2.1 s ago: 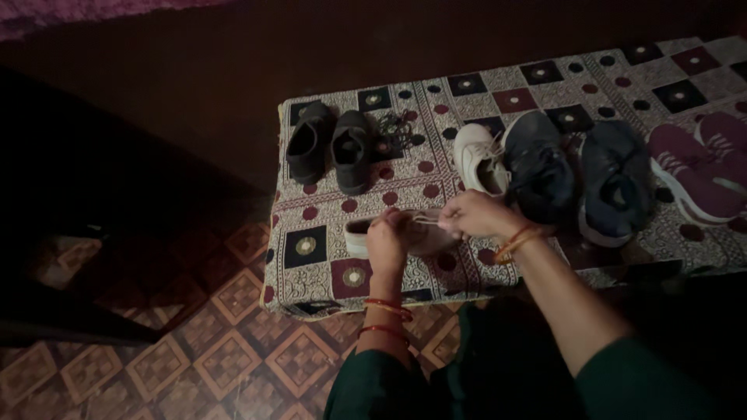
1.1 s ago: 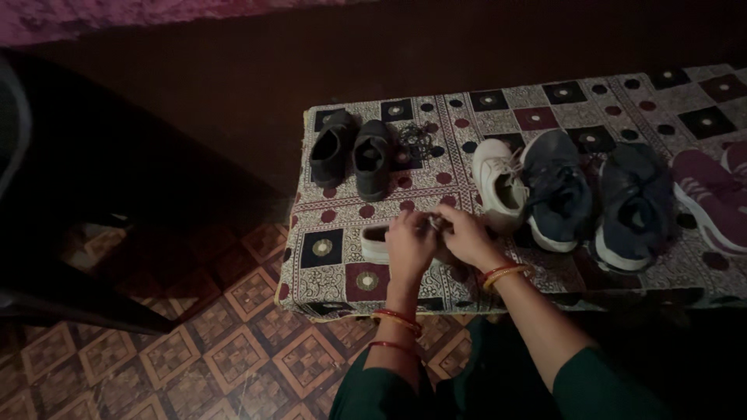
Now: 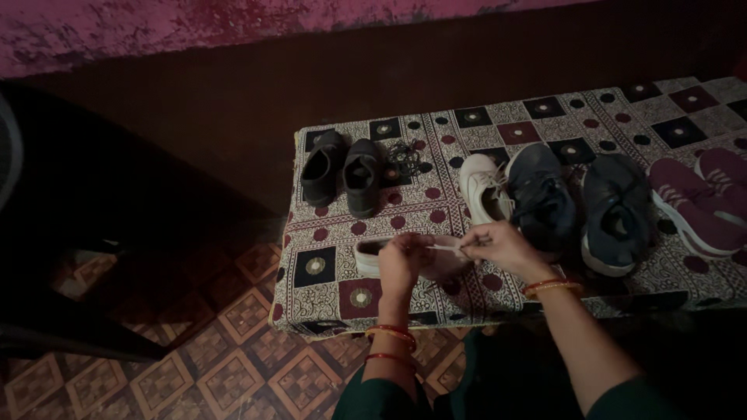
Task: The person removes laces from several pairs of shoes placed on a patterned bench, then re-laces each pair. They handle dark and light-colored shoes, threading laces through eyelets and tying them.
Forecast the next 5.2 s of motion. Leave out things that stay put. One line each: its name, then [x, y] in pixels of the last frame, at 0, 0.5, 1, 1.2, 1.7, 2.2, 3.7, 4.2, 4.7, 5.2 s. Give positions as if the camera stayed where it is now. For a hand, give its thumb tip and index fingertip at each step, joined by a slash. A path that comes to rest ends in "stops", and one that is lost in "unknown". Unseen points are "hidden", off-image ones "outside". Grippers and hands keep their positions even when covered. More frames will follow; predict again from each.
white canvas sneaker: [413, 257] [415, 255] [413, 256] [413, 256] [413, 256] [413, 260] [421, 265] [407, 262] [403, 263] [397, 263]
white shoelace: [444, 247] [442, 239] [438, 259] [434, 256] [414, 249] [429, 244] [445, 253] [421, 257] [422, 249] [404, 249]
left hand: [428, 250]/[424, 241] [421, 251]/[417, 248] [450, 285]/[444, 280] [450, 278]/[443, 288] [402, 266]/[409, 269] [411, 253]/[408, 248] [414, 259]/[410, 249] [403, 263]/[401, 245] [393, 255]/[399, 258] [388, 267]/[391, 264]
right hand: [466, 250]/[460, 249] [492, 203]/[490, 201] [453, 258]/[452, 259] [462, 250]/[463, 248] [470, 215]/[467, 215] [457, 199]/[460, 212] [488, 191]/[470, 207] [447, 277]/[443, 284] [448, 219]/[431, 210] [412, 235]/[407, 240]

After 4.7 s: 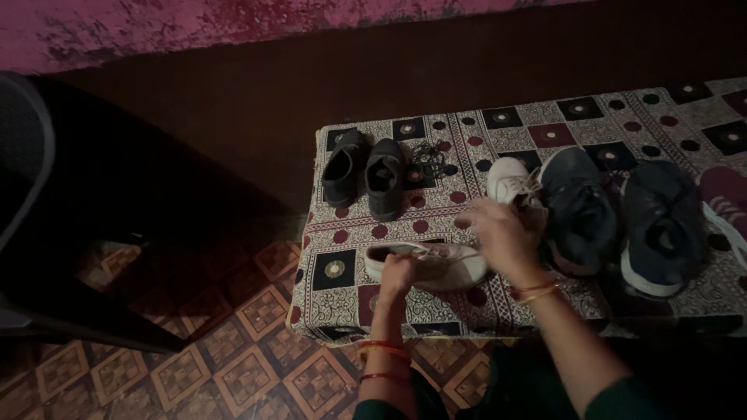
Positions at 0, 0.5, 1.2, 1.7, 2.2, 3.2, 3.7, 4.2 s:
white shoelace: [447, 253] [427, 252] [451, 249] [437, 250] [449, 248] [452, 249] [452, 249] [445, 254]
left hand: [415, 256]/[421, 259] [411, 269]/[413, 266] [435, 276]/[425, 263] [428, 261]/[426, 259] [429, 263]/[422, 261] [435, 259]/[429, 262] stops
right hand: [476, 223]/[458, 214] [436, 238]/[431, 243] [490, 179]/[484, 190] [455, 211]/[450, 227] [507, 153]/[496, 170] [468, 227]/[467, 232] [530, 130]/[530, 141] [449, 258]/[447, 255]

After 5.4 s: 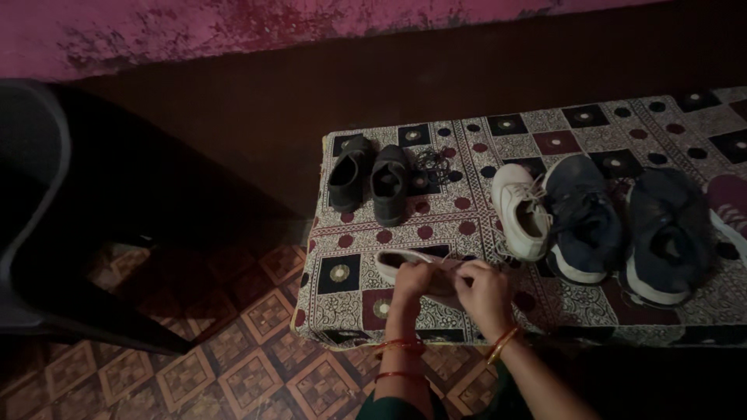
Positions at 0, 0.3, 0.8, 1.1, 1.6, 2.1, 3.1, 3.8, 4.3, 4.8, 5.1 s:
white canvas sneaker: [434, 278] [436, 275] [439, 279] [440, 279] [444, 277] [438, 275] [441, 258] [428, 251] [398, 248] stops
white canvas sneaker: [521, 211] [521, 211] [521, 211] [521, 211] [521, 211] [521, 211] [521, 211] [528, 201] [473, 262] [470, 256] [473, 262]
white shoelace: [453, 264] [456, 265] [463, 268] [466, 269] [474, 255] [475, 230] [463, 120] [445, 165] stops
white shoelace: [528, 196] [528, 196] [528, 196] [528, 196] [528, 196] [528, 196] [528, 196] [533, 188] [472, 254] [483, 249] [476, 243]
left hand: [429, 266]/[436, 269] [429, 263]/[436, 262] [443, 263]/[444, 263] [439, 260]/[432, 255] [439, 260]/[432, 255] [437, 260]/[422, 254] [450, 240]/[425, 238] [432, 242]/[412, 232] [407, 248]/[388, 239] [469, 253]/[469, 241] [469, 252]/[473, 241]
right hand: [457, 276]/[459, 273] [459, 269]/[457, 269] [464, 294]/[464, 300] [487, 281]/[477, 295] [487, 239]/[489, 215] [495, 201]/[490, 211] [470, 92]/[464, 103] [521, 230]/[540, 196] [474, 307]/[470, 283] [491, 257]/[494, 244] [487, 258]/[485, 239]

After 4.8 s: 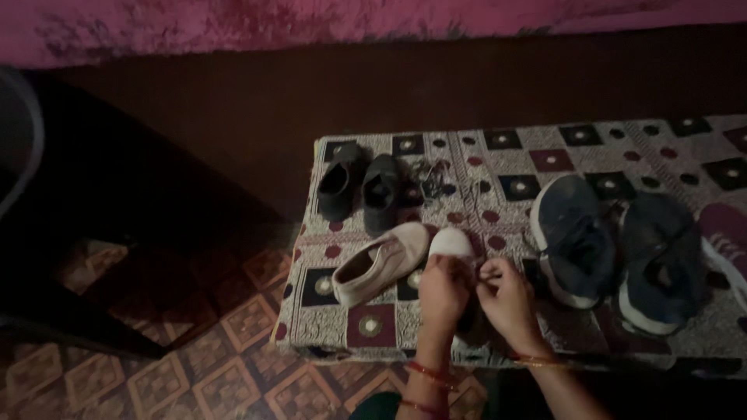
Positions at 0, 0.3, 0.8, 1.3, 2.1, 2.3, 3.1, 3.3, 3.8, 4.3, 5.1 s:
white shoelace: [472, 272] [465, 266] [462, 273] [453, 264] [459, 269] [463, 278] [458, 278] [460, 273] [471, 267] [465, 272] [463, 279]
left hand: [457, 276]/[458, 264] [457, 275]/[462, 264] [451, 270]/[446, 268] [393, 252]/[393, 254] [456, 277]/[447, 270] [454, 279]/[451, 271] [453, 277]/[446, 272] [453, 278]/[446, 273] [453, 275]/[447, 273] [454, 278]/[448, 275] [456, 284]/[451, 279]
right hand: [479, 281]/[483, 268] [475, 282]/[474, 263] [476, 279]/[473, 277] [487, 256]/[484, 251] [478, 268]/[471, 268] [501, 267]/[494, 275] [470, 283]/[463, 271] [468, 277]/[468, 269] [543, 237]/[537, 239] [475, 278]/[474, 273] [478, 276]/[470, 275]

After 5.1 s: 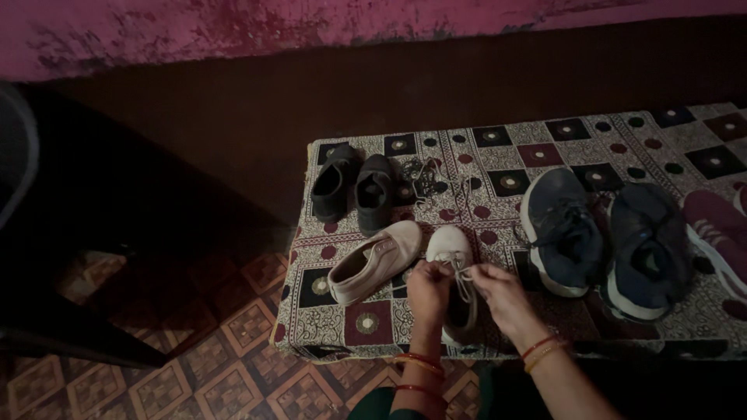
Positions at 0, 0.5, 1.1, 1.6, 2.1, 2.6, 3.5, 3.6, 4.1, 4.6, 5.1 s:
white canvas sneaker: [455, 281] [456, 283] [463, 280] [471, 287] [464, 284] [457, 284] [460, 284] [459, 287] [453, 286] [455, 286] [458, 281]
white shoelace: [460, 273] [456, 270] [480, 254] [494, 248] [475, 256] [460, 267] [464, 268] [463, 271] [449, 267] [445, 268] [457, 282]
left hand: [453, 278]/[448, 274] [454, 276]/[446, 273] [458, 275]/[450, 271] [466, 277]/[459, 271] [452, 259]/[461, 257] [363, 239]/[376, 247] [442, 274]/[438, 276] [437, 275]/[436, 276] [447, 277]/[437, 276] [441, 276]/[434, 268] [443, 277]/[451, 264]
right hand: [474, 270]/[467, 270] [454, 263]/[460, 264] [533, 210]/[523, 218] [554, 164]/[548, 180] [507, 247]/[512, 232] [543, 242]/[553, 226] [478, 279]/[486, 274] [476, 282]/[484, 278] [459, 275]/[458, 265] [469, 287]/[453, 277] [461, 308]/[460, 309]

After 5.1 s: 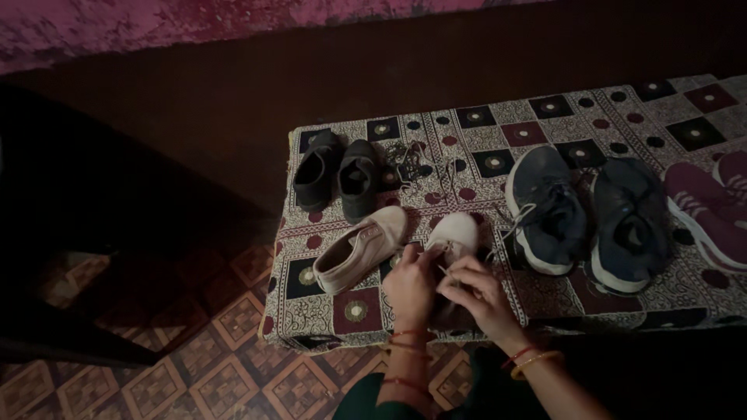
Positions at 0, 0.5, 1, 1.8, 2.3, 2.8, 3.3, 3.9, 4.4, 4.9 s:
white canvas sneaker: [445, 266] [458, 269] [449, 267] [448, 266] [448, 268] [445, 271] [442, 270] [435, 271] [435, 273] [422, 265]
white shoelace: [444, 267] [444, 292] [440, 284] [448, 255] [461, 246] [458, 248] [448, 251] [440, 247] [434, 247] [424, 244]
left hand: [429, 263]/[437, 250] [434, 260]/[438, 254] [432, 253]/[434, 245] [440, 258]/[445, 260] [438, 266]/[446, 258] [439, 256]/[451, 251] [440, 261]/[448, 260] [440, 241]/[446, 248] [423, 196]/[423, 213] [438, 206]/[447, 199]
right hand: [448, 293]/[447, 294] [445, 326]/[463, 340] [446, 308]/[460, 340] [455, 258]/[458, 252] [491, 195]/[485, 207] [462, 218]/[460, 217] [456, 254]/[458, 251] [449, 259]/[455, 247] [425, 285]/[437, 248] [414, 274]/[436, 234]

